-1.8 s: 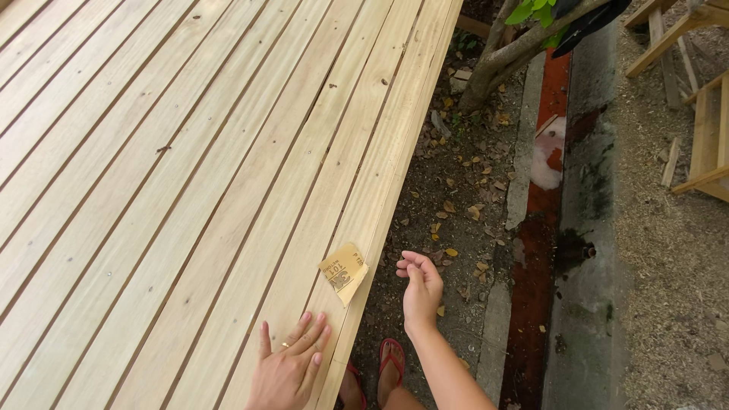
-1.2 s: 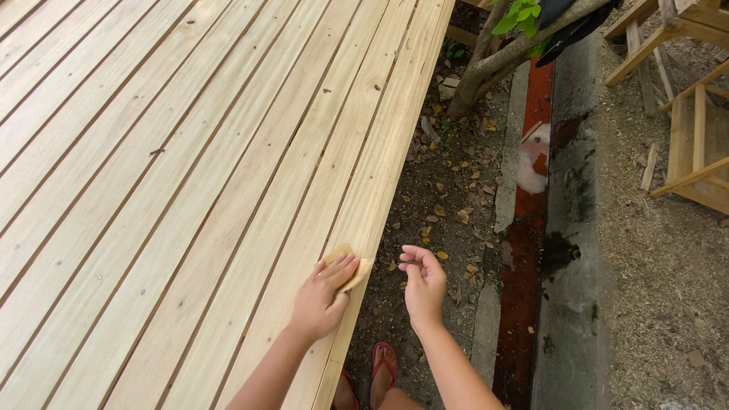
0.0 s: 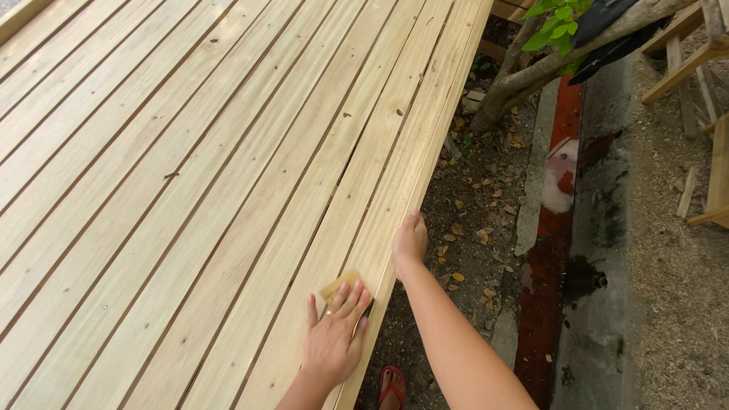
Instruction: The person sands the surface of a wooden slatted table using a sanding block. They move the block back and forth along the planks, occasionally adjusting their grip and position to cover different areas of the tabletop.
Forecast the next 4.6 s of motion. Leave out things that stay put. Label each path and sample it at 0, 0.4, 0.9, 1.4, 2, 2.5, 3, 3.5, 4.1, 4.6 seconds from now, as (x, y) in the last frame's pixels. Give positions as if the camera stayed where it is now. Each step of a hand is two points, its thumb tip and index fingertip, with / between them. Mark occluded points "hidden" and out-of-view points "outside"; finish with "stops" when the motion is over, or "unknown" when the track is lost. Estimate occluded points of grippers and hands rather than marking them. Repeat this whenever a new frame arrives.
tan and dark gray sandpaper piece: (345, 293) (328, 346) (374, 232) (384, 193) (305, 288) (320, 254) (346, 153) (331, 215) (325, 190) (347, 147)
left hand: (362, 317)/(364, 287) (350, 370)/(352, 334) (390, 253)/(392, 232) (401, 210)/(400, 191) (327, 308)/(320, 275) (339, 273)/(333, 244) (362, 166)/(355, 146) (352, 227)/(341, 200) (346, 203)/(337, 180) (359, 149)/(341, 140)
right hand: (416, 210)/(413, 210) (418, 214)/(408, 214) (415, 215)/(406, 215) (425, 213)/(407, 214) (417, 214)/(414, 220) (417, 215)/(417, 218) (414, 200)/(440, 195) (388, 140)/(394, 121) (395, 139)/(396, 133) (396, 142)/(396, 131)

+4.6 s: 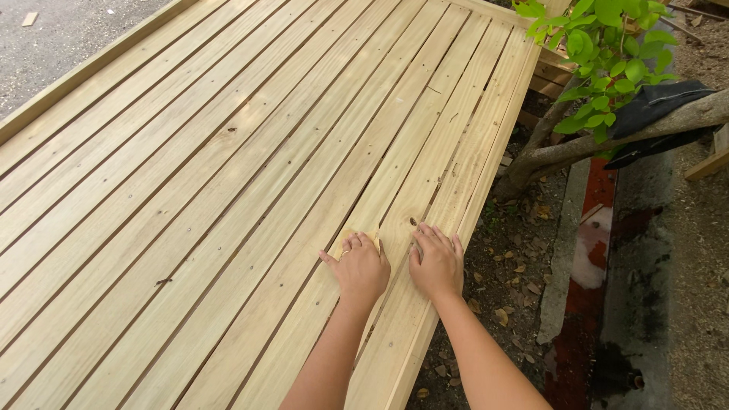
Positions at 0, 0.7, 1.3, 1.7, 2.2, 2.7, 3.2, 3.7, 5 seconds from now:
tan and dark gray sandpaper piece: (361, 245) (322, 318) (350, 252) (323, 305) (324, 300) (300, 335) (297, 371) (318, 320) (283, 392)
left hand: (373, 251)/(356, 235) (337, 335)/(330, 299) (364, 263)/(356, 238) (341, 317)/(333, 286) (341, 311)/(334, 280) (321, 349)/(314, 316) (318, 390)/(309, 350) (338, 338)/(331, 306) (306, 406)/(300, 365)
right hand: (414, 248)/(415, 233) (414, 248)/(416, 232) (413, 246)/(414, 230) (412, 247)/(414, 233) (414, 248)/(414, 236) (412, 247)/(413, 235) (377, 296)/(387, 267) (382, 301)/(386, 279) (383, 303)/(386, 284)

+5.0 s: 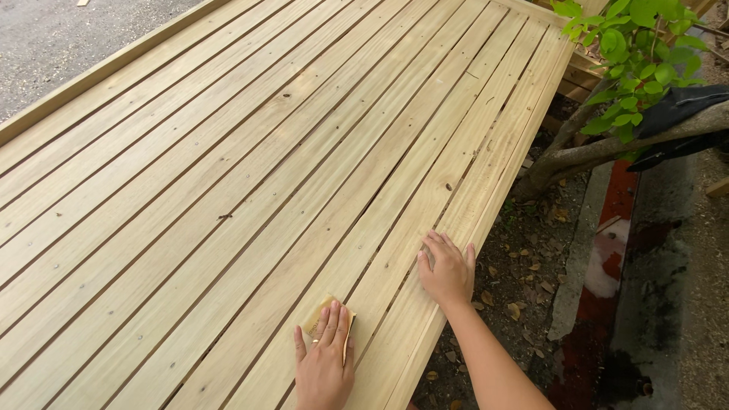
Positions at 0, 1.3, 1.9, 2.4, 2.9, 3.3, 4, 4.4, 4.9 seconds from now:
tan and dark gray sandpaper piece: (329, 321) (365, 272) (349, 247) (378, 201) (375, 199) (376, 200) (367, 202) (373, 191) (363, 221)
left hand: (350, 334)/(344, 300) (383, 290)/(376, 261) (336, 244)/(343, 245) (348, 233)/(326, 217) (351, 238)/(331, 218) (349, 237)/(331, 218) (346, 236)/(330, 218) (344, 235)/(331, 218) (337, 236)/(327, 218)
right hand: (423, 253)/(425, 239) (424, 256)/(423, 242) (403, 245)/(375, 198) (382, 200)/(377, 198) (380, 192)/(373, 189) (376, 208)/(375, 202) (371, 210)/(370, 199) (371, 199)/(372, 192) (370, 222)/(368, 212)

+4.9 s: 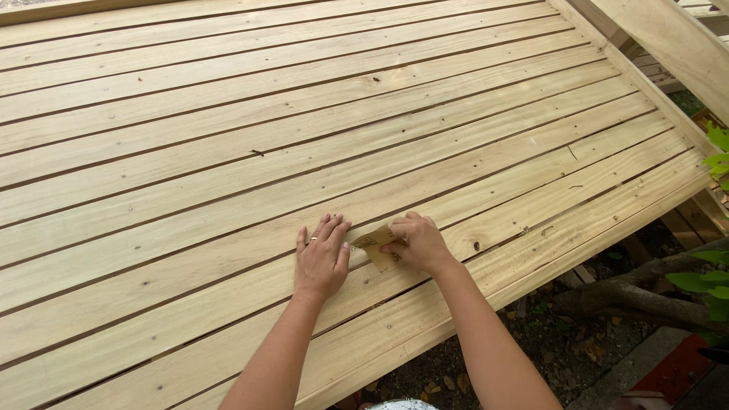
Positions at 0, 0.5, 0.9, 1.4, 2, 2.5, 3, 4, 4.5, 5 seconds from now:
tan and dark gray sandpaper piece: (378, 245) (377, 240) (360, 234) (345, 249) (360, 248) (338, 263) (340, 259) (379, 241) (366, 265) (352, 270)
left hand: (345, 244)/(347, 223) (294, 262)/(286, 235) (302, 266)/(291, 237) (303, 266)/(292, 238) (303, 264)/(291, 234) (302, 263)/(291, 234) (292, 261)/(291, 234) stops
right hand: (384, 250)/(388, 239) (371, 250)/(370, 242) (362, 256)/(363, 244) (346, 262)/(349, 253) (346, 256)/(353, 251) (344, 261)/(349, 260) (345, 262)/(351, 259) (378, 250)/(385, 245) (362, 259)/(364, 255) (366, 250)/(359, 255)

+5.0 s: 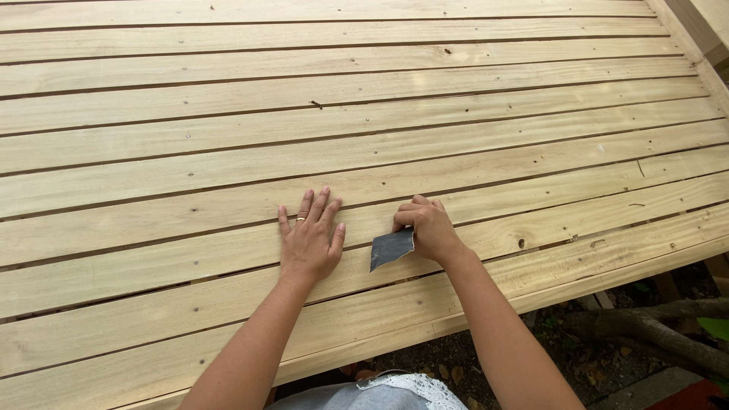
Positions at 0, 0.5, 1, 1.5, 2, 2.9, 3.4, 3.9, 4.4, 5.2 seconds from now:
tan and dark gray sandpaper piece: (392, 247) (404, 250) (427, 201) (389, 229) (405, 228) (409, 227) (391, 233) (398, 228) (374, 236) (374, 231)
right hand: (409, 230)/(403, 233) (403, 239)/(401, 237) (416, 218)/(421, 207) (403, 229)/(405, 222) (393, 237)/(400, 231) (390, 240)/(405, 235) (387, 241)/(400, 238) (391, 235)/(397, 231) (383, 239)/(393, 234) (372, 239)/(387, 232)

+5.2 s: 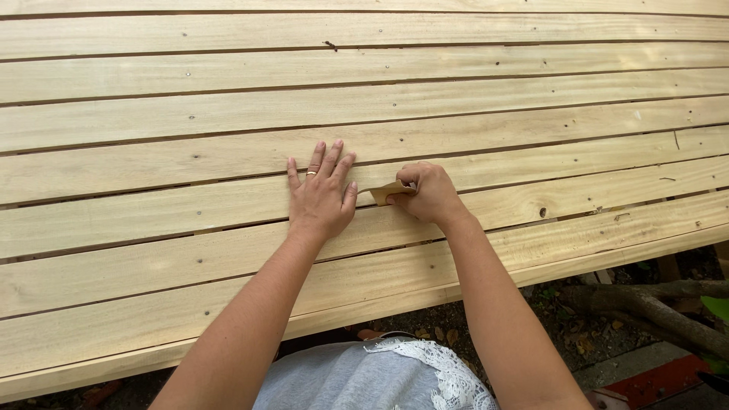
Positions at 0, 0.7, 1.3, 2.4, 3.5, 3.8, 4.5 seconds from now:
tan and dark gray sandpaper piece: (388, 192) (449, 165) (410, 178) (449, 157) (493, 240) (421, 291) (577, 257)
left hand: (349, 186)/(350, 156) (348, 185)/(350, 156) (348, 183)/(351, 154) (349, 183)/(350, 155) (505, 267)/(516, 246) (414, 314)/(439, 301) (579, 280)/(595, 267)
right hand: (386, 200)/(403, 194) (432, 183)/(439, 172) (406, 175)/(420, 175) (445, 176)/(452, 170) (559, 273)/(558, 262) (557, 324)/(560, 312) (572, 369)/(573, 357)

